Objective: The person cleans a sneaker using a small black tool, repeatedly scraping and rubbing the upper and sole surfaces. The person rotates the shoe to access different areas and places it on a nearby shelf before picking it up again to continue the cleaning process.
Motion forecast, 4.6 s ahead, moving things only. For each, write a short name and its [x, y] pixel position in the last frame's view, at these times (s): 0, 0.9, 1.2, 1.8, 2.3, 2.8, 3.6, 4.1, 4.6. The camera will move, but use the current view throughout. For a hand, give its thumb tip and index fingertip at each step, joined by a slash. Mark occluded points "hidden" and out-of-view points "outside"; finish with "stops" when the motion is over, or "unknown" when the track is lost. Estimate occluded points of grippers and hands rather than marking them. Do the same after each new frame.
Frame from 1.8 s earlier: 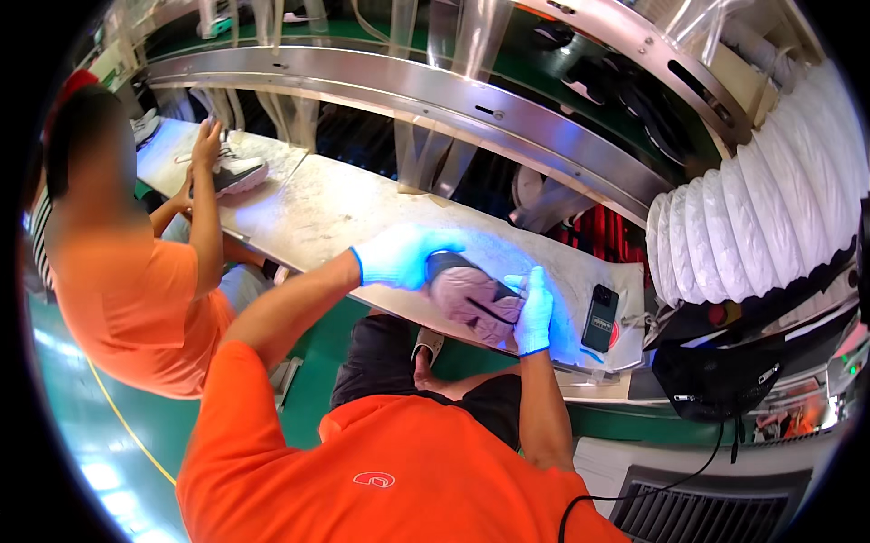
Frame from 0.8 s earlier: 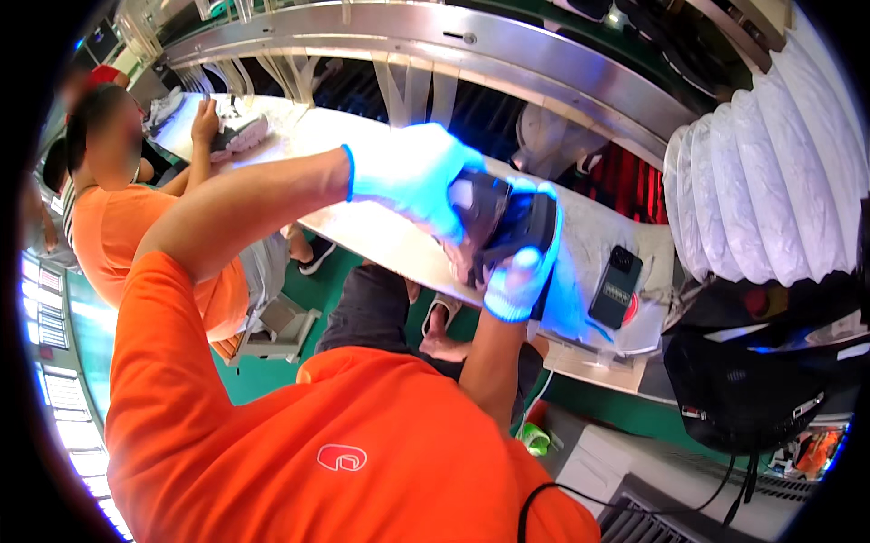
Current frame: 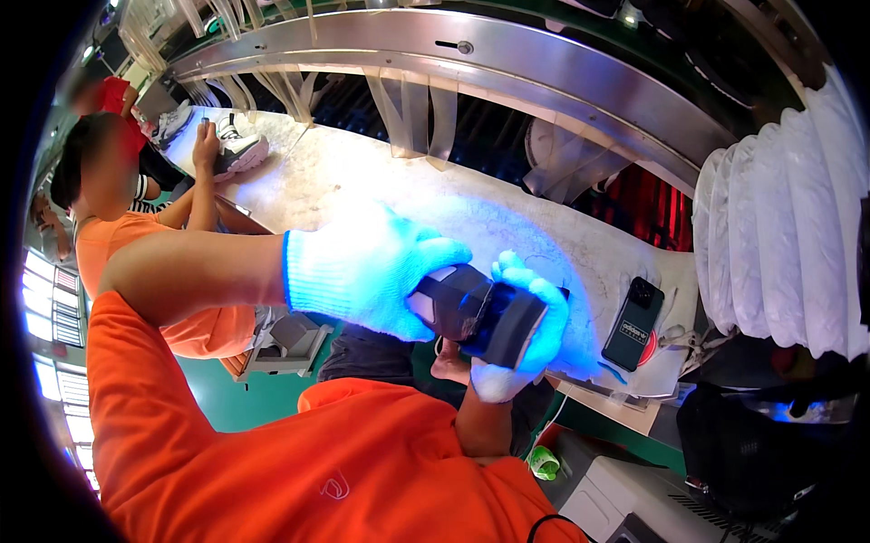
grey and black sneaker with pink sole: [478, 312] [520, 318] [522, 322] [532, 335] [485, 357] [477, 351] [393, 284] [393, 275] [387, 277]
black-handled knife: hidden hidden hidden hidden [523, 317] [523, 317] [536, 305] [449, 248] [433, 254]
left hand: [421, 326]/[457, 255] [470, 329]/[493, 276] [478, 325]/[476, 295] [494, 336]/[507, 292] [466, 404]/[480, 368] [455, 415]/[469, 399] [354, 348]/[354, 222] [359, 337]/[373, 218] [372, 338]/[393, 222]
right hand: [453, 393]/[533, 275] [543, 363]/[591, 259] [556, 378]/[598, 258] [548, 343]/[599, 282] [530, 398]/[562, 335] [534, 396]/[541, 357] [525, 301]/[556, 284] [519, 199]/[490, 209] [524, 215]/[476, 233]

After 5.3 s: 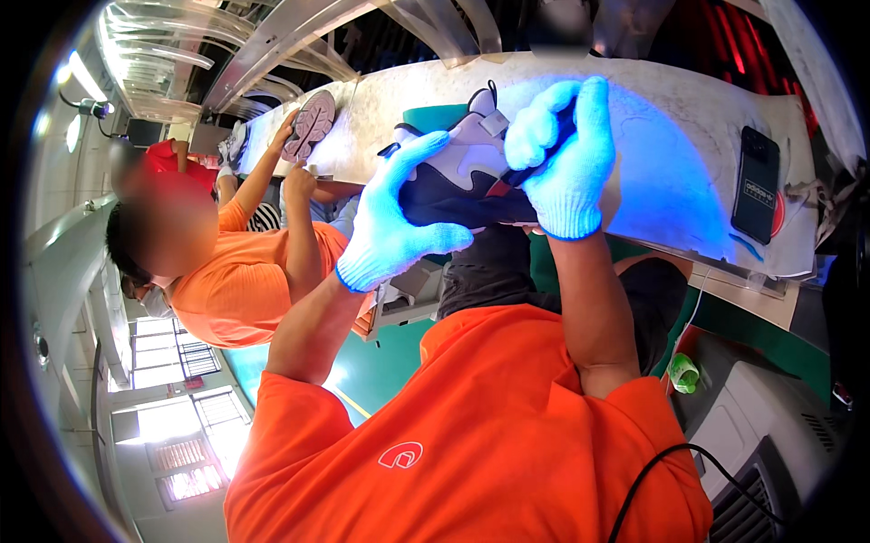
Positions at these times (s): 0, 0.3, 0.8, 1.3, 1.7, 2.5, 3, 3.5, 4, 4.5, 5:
grey and black sneaker with pink sole: [469, 170] [469, 172] [461, 176] [462, 173] [462, 172] [466, 164] [475, 166] [477, 153] [543, 171] [559, 167] [552, 167]
black-handled knife: [537, 149] [541, 155] [527, 156] [528, 156] [532, 156] [550, 156] [559, 141] [639, 195] [633, 145] [648, 163] [624, 152]
left hand: [467, 242]/[442, 141] [466, 240]/[438, 150] [451, 223]/[435, 150] [456, 223]/[441, 149] [463, 217]/[427, 122] [472, 214]/[431, 121] [466, 201]/[433, 131] [546, 199]/[558, 143] [486, 207]/[489, 147] [566, 226]/[567, 110] [570, 228]/[561, 116]
right hand: [604, 85]/[557, 108] [599, 81]/[558, 110] [566, 87]/[530, 118] [561, 78]/[526, 112] [553, 84]/[522, 114] [514, 120]/[523, 146] [574, 72]/[570, 108] [633, 145]/[636, 164] [587, 130]/[597, 133] [604, 115]/[615, 126] [664, 80]/[611, 113]

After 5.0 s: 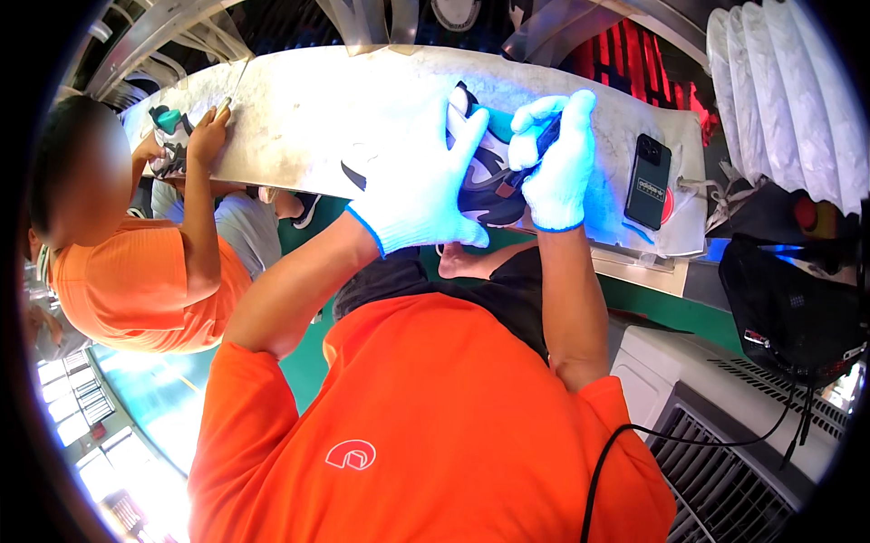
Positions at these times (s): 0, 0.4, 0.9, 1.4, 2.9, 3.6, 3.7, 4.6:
grey and black sneaker with pink sole: [462, 163] [453, 159] [459, 167] [463, 172] [456, 187] [440, 187] [438, 181] [434, 174]
black-handled knife: [536, 152] [516, 139] [547, 170] [549, 171] [536, 216] [528, 186] [517, 177] [516, 159]
left hand: [477, 222]/[478, 114] [477, 215]/[481, 118] [473, 217]/[478, 121] [476, 232]/[474, 126] [466, 238]/[470, 169] [466, 223]/[480, 175] [468, 202]/[472, 156] [423, 224]/[411, 146]
right hand: [590, 95]/[532, 116] [589, 99]/[533, 105] [630, 140]/[588, 139] [592, 111]/[563, 125] [553, 166]/[544, 171] [500, 167]/[515, 156] [482, 165]/[503, 147] [489, 132]/[508, 118]

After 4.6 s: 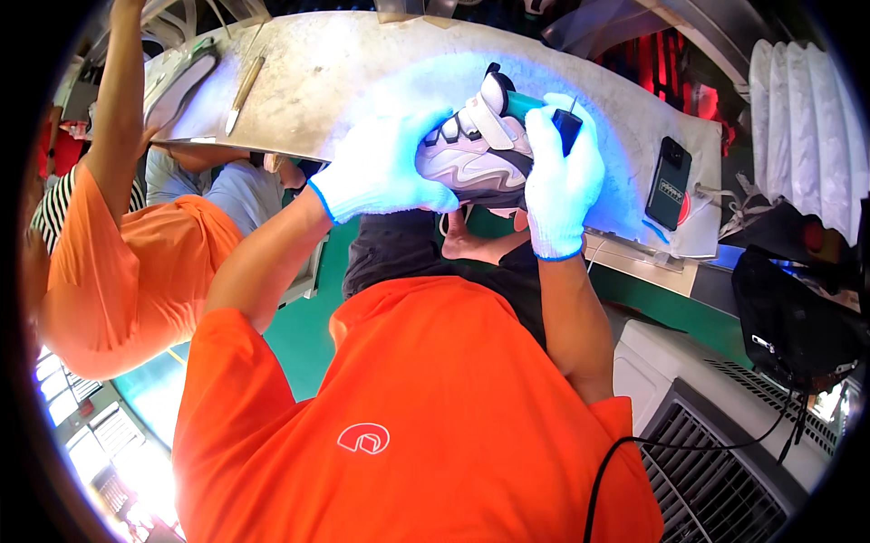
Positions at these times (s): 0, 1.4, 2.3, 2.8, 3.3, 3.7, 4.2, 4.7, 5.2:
grey and black sneaker with pink sole: [469, 152] [485, 153] [452, 159] [447, 165] [449, 163] [447, 167] [461, 163] [520, 96] [519, 97]
black-handled knife: [555, 147] [578, 205] [572, 165] [561, 160] [564, 168] [551, 147] [522, 137] [586, 172] [565, 183]
left hand: [453, 203]/[444, 120] [479, 202]/[473, 96] [458, 197]/[427, 144] [470, 172]/[451, 134] [455, 196]/[429, 141] [447, 187]/[433, 154] [459, 181]/[441, 151] [547, 121]/[501, 57] [481, 123]/[509, 48]
right hand: [533, 116]/[550, 105] [562, 150]/[545, 146] [533, 129]/[516, 123] [539, 125]/[514, 122] [545, 127]/[523, 125] [504, 136]/[491, 131] [470, 125]/[462, 128] [595, 123]/[579, 138] [531, 157]/[540, 159]

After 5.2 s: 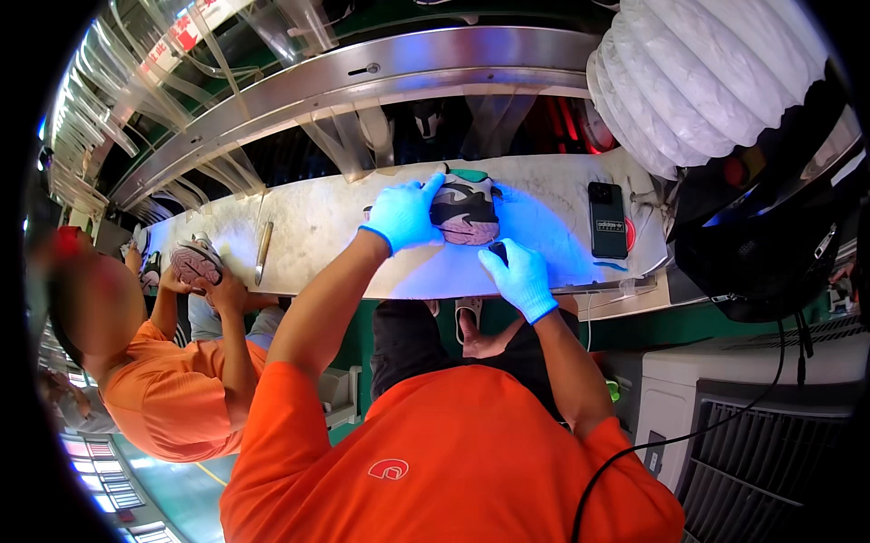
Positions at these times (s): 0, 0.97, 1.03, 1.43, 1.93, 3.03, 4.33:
grey and black sneaker with pink sole: [459, 209] [466, 233] [458, 215] [459, 190] hidden hidden hidden
black-handled knife: [506, 262] [537, 254] stops
black and pink shoe sole: hidden hidden hidden outside outside outside [480, 243]
left hand: [438, 240]/[439, 174] [438, 233]/[436, 192] [439, 241]/[438, 197] [404, 252]/[368, 199] [411, 255]/[394, 235] [434, 127]/[433, 122] [443, 223]/[424, 203]
right hand: [483, 252]/[494, 251] [522, 216]/[545, 193] [515, 218]/[532, 188] [508, 208]/[488, 194] unknown

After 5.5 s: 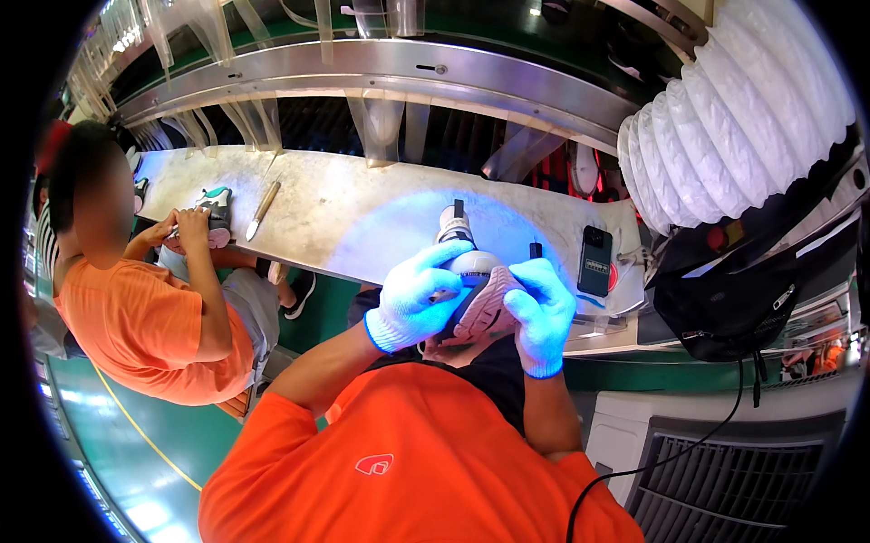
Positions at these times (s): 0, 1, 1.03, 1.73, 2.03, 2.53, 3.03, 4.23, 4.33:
grey sneaker upper on a green last: [458, 247] [455, 265] [455, 265] [456, 264] [449, 266] [456, 265] [457, 264] [438, 257] [436, 258]
black and pink shoe sole: [483, 310] [465, 315] [464, 314] [462, 320] [449, 323] [450, 329] [446, 316] [430, 301] [428, 303]
left hand: [467, 290]/[467, 278] [461, 329]/[436, 320] [461, 328]/[436, 320] [452, 330]/[429, 305] [437, 326]/[446, 286] [424, 313]/[436, 296] [436, 337]/[440, 286] [414, 297]/[414, 260] [410, 297]/[412, 259]
right hand: [504, 295]/[508, 271] [464, 325]/[479, 309] [464, 325]/[480, 309] [457, 326]/[489, 297] [437, 329]/[471, 288] [428, 329]/[462, 280] [426, 321]/[467, 271] [406, 312]/[452, 283] [406, 318]/[451, 293]

